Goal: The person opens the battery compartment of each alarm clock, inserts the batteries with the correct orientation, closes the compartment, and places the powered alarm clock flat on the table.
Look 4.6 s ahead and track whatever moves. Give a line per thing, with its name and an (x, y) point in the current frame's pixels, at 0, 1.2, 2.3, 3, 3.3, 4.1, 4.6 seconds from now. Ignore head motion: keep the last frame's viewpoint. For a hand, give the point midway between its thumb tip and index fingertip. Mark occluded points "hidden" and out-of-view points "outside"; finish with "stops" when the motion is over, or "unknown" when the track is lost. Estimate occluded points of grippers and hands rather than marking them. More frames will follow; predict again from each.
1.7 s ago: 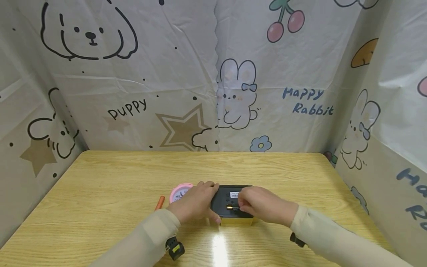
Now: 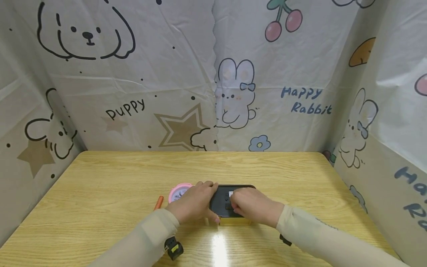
right hand: (230, 207) (230, 208) (230, 208) (229, 209) (230, 209) (230, 209) (233, 196)

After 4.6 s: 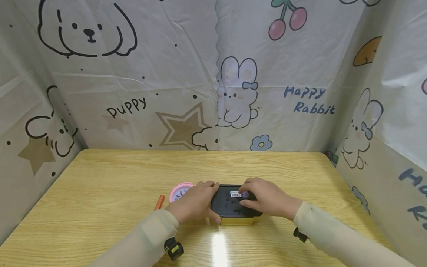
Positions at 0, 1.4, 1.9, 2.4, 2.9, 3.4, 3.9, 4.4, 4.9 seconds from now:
pink round alarm clock: (179, 194) (179, 194) (179, 194) (179, 194) (179, 194) (179, 194) (193, 203) stops
left hand: (217, 199) (217, 198) (220, 198) (219, 197) (210, 192) (199, 192) (193, 194) stops
right hand: (234, 196) (248, 198) (249, 198) (244, 190) (237, 193) (227, 197) (223, 198) stops

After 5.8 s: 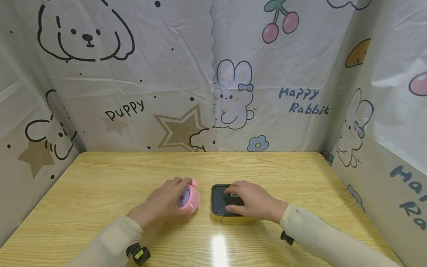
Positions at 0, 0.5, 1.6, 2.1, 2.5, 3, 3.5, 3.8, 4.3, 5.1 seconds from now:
pink round alarm clock: (189, 198) (186, 197) (175, 199) (175, 200) (180, 200) (184, 200) (181, 201) (181, 200) (178, 202) (178, 204)
left hand: (189, 193) (184, 193) (180, 195) (179, 197) (183, 198) (184, 199) (184, 198) (182, 198) (181, 200) (182, 202)

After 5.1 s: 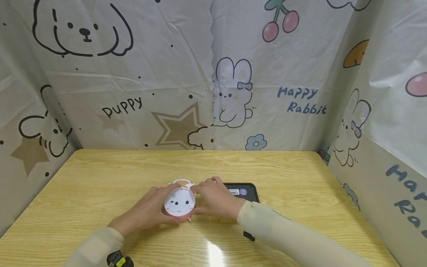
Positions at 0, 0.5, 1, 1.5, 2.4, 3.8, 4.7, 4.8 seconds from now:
right hand: (186, 200) (188, 200) (191, 199) (191, 198) (185, 198) (186, 205) (180, 207) (180, 207)

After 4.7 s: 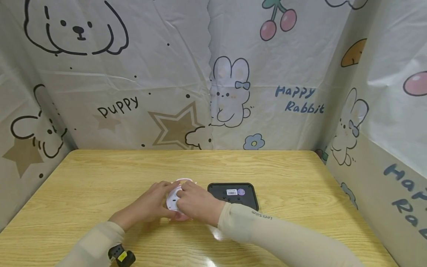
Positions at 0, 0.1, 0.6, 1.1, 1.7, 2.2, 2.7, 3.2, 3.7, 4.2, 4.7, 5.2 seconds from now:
white battery cover: (175, 207) (175, 207) (175, 206) (175, 205) (175, 204) (174, 203) (177, 201) (181, 200) (186, 200) (193, 203) (194, 217) (198, 232)
right hand: (177, 208) (177, 208) (177, 209) (180, 208) (179, 203) (180, 202) (184, 200) (186, 197) (190, 198) (197, 203) (202, 212) (205, 227)

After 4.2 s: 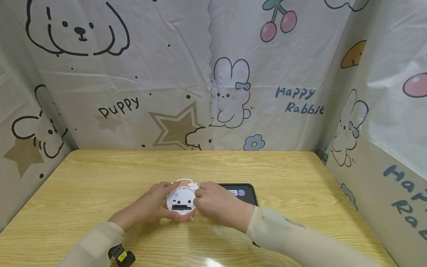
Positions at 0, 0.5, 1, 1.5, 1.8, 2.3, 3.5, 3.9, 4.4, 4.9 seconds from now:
white battery cover: (193, 203) (194, 217) (198, 233) (200, 244) (199, 248) (200, 251) (208, 250) stops
right hand: (197, 203) (202, 212) (205, 227) (206, 239) (206, 242) (207, 245) (191, 196) (185, 195) stops

